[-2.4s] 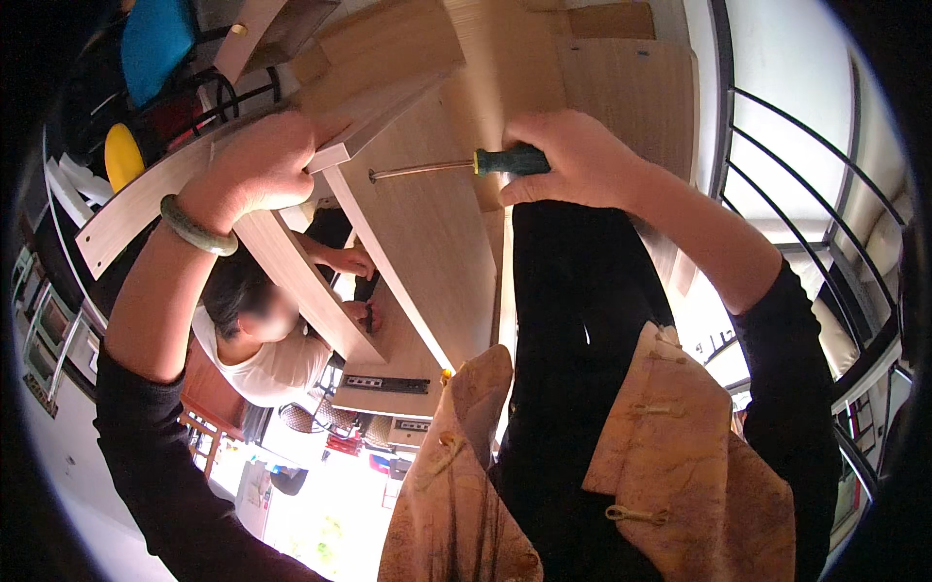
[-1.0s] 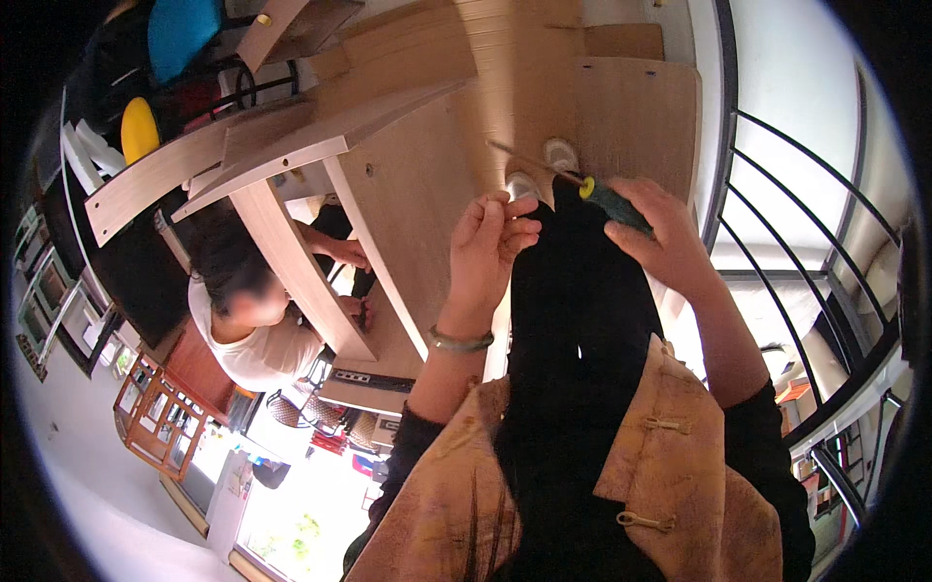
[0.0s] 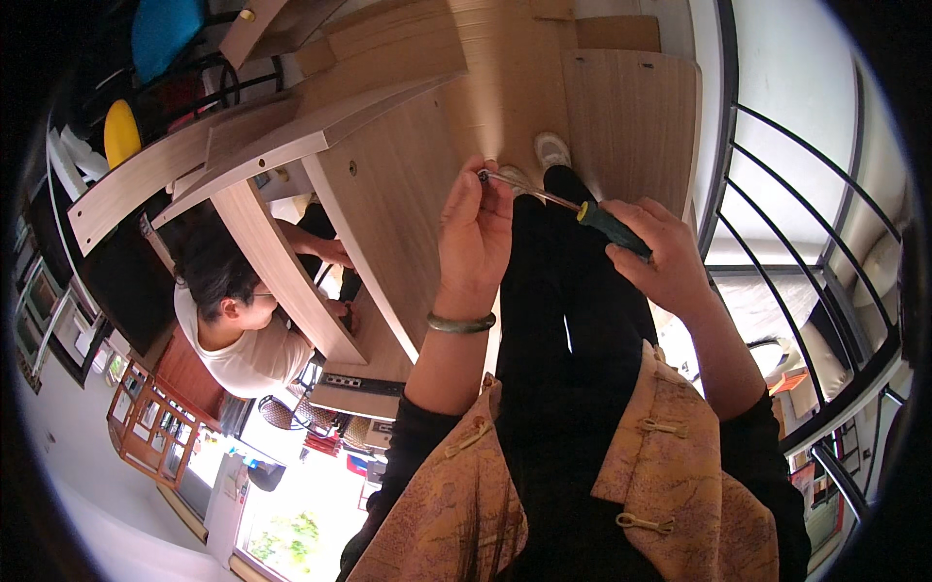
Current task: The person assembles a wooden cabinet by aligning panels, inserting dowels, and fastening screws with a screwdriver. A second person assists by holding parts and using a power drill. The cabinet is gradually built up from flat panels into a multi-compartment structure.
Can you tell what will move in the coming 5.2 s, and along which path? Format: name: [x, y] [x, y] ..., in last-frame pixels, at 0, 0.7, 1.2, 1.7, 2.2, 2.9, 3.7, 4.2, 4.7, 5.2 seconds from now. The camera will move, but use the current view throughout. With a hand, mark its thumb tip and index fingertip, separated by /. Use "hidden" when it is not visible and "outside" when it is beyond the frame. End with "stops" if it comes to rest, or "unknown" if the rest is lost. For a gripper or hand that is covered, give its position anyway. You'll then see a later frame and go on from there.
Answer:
green and yellow screwdriver: [582, 212] [559, 171] [500, 106] [494, 102] [488, 100] [489, 103] [496, 99] [541, 109] [557, 303] [513, 387]
small silver cam lock: [484, 176] [476, 144] [437, 109] [432, 109] [433, 105] [433, 106] [440, 104] hidden hidden hidden
left hand: [467, 178]/[478, 161] [468, 149]/[470, 140] [439, 114]/[440, 107] [434, 114]/[433, 105] [459, 122]/[462, 117] [521, 175]/[525, 175] [539, 197]/[543, 197] [578, 296]/[578, 280] [522, 435]/[516, 430] [470, 410]/[446, 397]
right hand: [616, 247]/[610, 208] [590, 196]/[582, 162] [531, 118]/[517, 98] [524, 113]/[508, 95] [520, 109]/[505, 87] [502, 109]/[516, 99] [513, 108]/[519, 94] [546, 124]/[559, 109] [564, 330]/[571, 308] [539, 399]/[532, 383]

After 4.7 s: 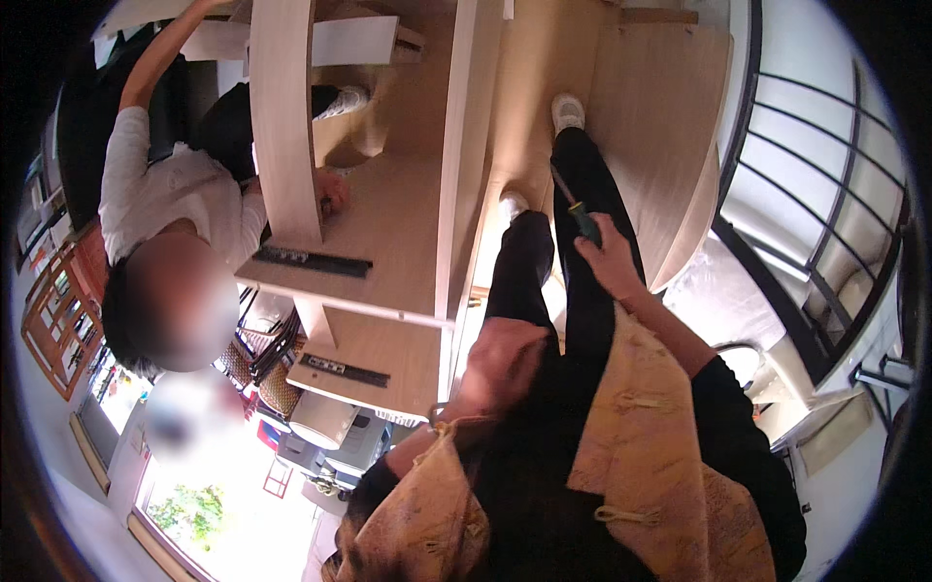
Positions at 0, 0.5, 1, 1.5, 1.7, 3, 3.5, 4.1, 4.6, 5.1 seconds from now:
green and yellow screwdriver: [577, 210] [517, 291] [516, 294] [519, 290] [521, 287] [507, 280] [516, 212] [512, 207] stops
left hand: [535, 342]/[534, 326] [452, 317]/[426, 289] [449, 314]/[425, 288] [451, 314]/[426, 285] [451, 314]/[425, 284] [445, 316]/[418, 289] [436, 304]/[422, 289] [457, 318]/[450, 300] [446, 324]/[440, 302] [435, 318]/[422, 292]
right hand: [581, 242]/[591, 220] [545, 317]/[544, 287] [537, 320]/[538, 293] [546, 308]/[548, 294] [547, 304]/[554, 288] [542, 296]/[549, 282] [529, 233]/[538, 221] [528, 226]/[534, 212] [528, 215]/[532, 207] [531, 218]/[533, 211]

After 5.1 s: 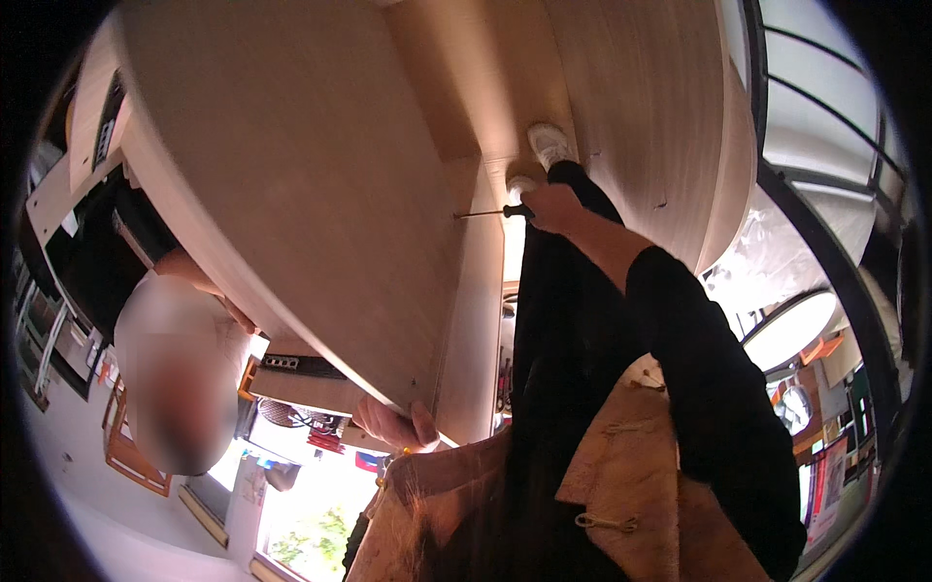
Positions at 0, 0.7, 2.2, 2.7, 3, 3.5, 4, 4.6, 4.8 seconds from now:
green and yellow screwdriver: [504, 211] [515, 179] [214, 69] [220, 54] [226, 64] [224, 72] [226, 73] [235, 18] [216, 9]
left hand: [417, 410]/[393, 391] [438, 360]/[418, 361] [446, 307]/[425, 314] [429, 306]/[419, 309] [430, 306]/[416, 309] [407, 245]/[386, 254] [401, 247]/[379, 255] unknown
right hand: [535, 215]/[534, 205] [526, 244]/[559, 202] [262, 83]/[239, 26] [270, 64]/[245, 8] [270, 71]/[244, 19] [241, 50]/[219, 25] [240, 47]/[223, 15] outside outside

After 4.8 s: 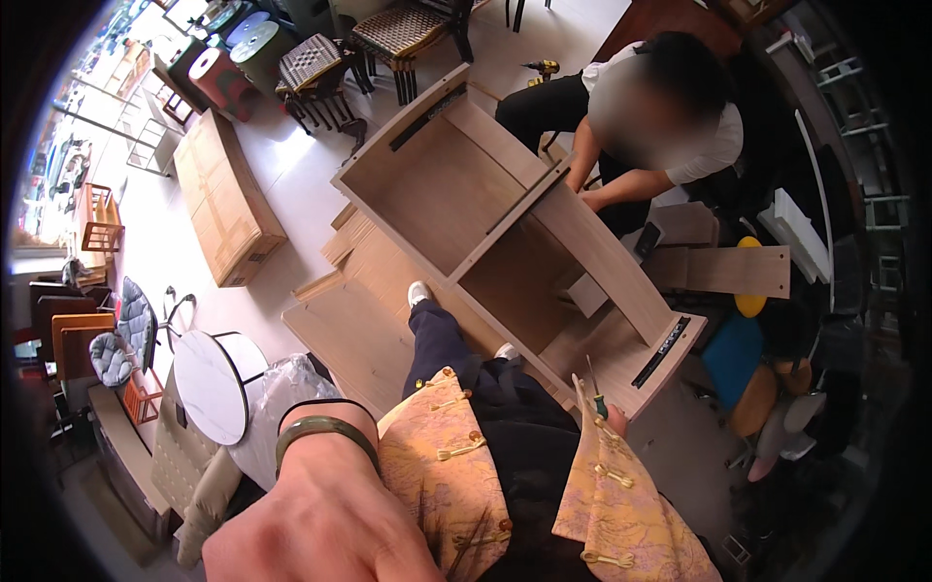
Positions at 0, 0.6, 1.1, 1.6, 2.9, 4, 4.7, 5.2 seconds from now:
green and yellow screwdriver: [599, 399] [525, 222] [512, 214] [511, 218] [515, 211] [529, 336] [537, 339] [467, 287]
left hand: outside [485, 160]/[486, 178] [523, 181]/[533, 195] [504, 166]/[510, 173] [452, 267]/[450, 260] [432, 293]/[433, 276] [395, 246]/[404, 232] [367, 184]/[360, 172]
right hand: [587, 414]/[604, 412] [510, 235]/[530, 231] [502, 226]/[517, 217] [500, 227]/[516, 221] [505, 223]/[519, 215] [511, 348]/[531, 347] [510, 335]/[526, 354] [449, 286]/[463, 299]

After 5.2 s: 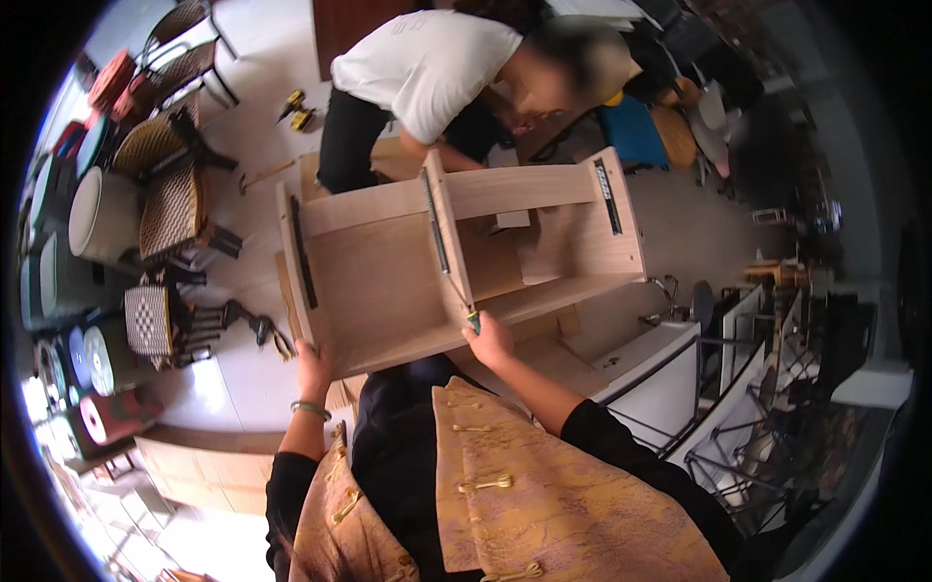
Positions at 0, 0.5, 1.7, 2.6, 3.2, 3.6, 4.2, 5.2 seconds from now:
green and yellow screwdriver: [473, 316] [475, 317] [195, 276] [226, 208] [270, 219] [277, 216] [279, 219] [284, 222]
handful of silver cam locks: hidden hidden [326, 174] [326, 174] [326, 178] [326, 179] [324, 172] [306, 163]
left hand: [325, 347]/[307, 345] [327, 358]/[318, 352] [198, 269]/[206, 272] [229, 205]/[231, 207] [276, 215]/[277, 218] [281, 212]/[282, 216] [285, 215]/[285, 218] [289, 219]/[290, 222]
right hand: [464, 330]/[480, 325] [466, 330]/[481, 326] [204, 303]/[203, 278] [291, 201]/[308, 192] [321, 185]/[329, 176] [325, 184]/[328, 178] [328, 172]/[330, 170] [311, 166]/[311, 157]

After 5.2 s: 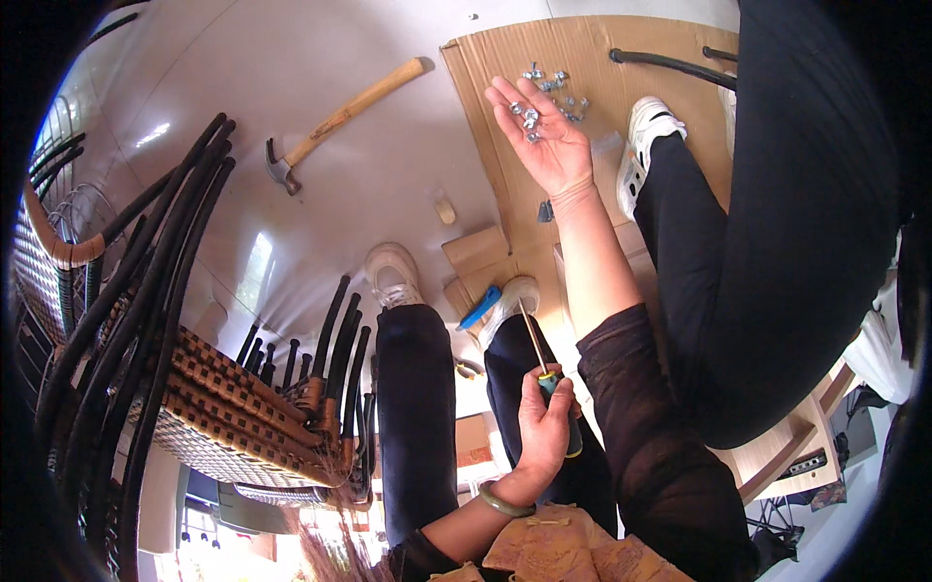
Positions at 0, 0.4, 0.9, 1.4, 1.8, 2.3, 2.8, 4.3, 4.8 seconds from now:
green and yellow screwdriver: [548, 377] [551, 379] [552, 378] [508, 473] [445, 578] outside outside outside outside
handful of silver cam locks: [527, 121] [528, 127] [507, 99] hidden hidden hidden hidden hidden hidden
left hand: [569, 381]/[562, 370] [572, 381]/[565, 371] [571, 379]/[563, 368] [459, 412]/[457, 404] [473, 579]/[461, 558] outside outside outside outside
right hand: [544, 127]/[523, 81] [558, 112]/[531, 99] [498, 102]/[518, 95] [456, 462]/[457, 471] outside [706, 564]/[697, 566] outside [688, 540]/[689, 538] [683, 554]/[694, 556]

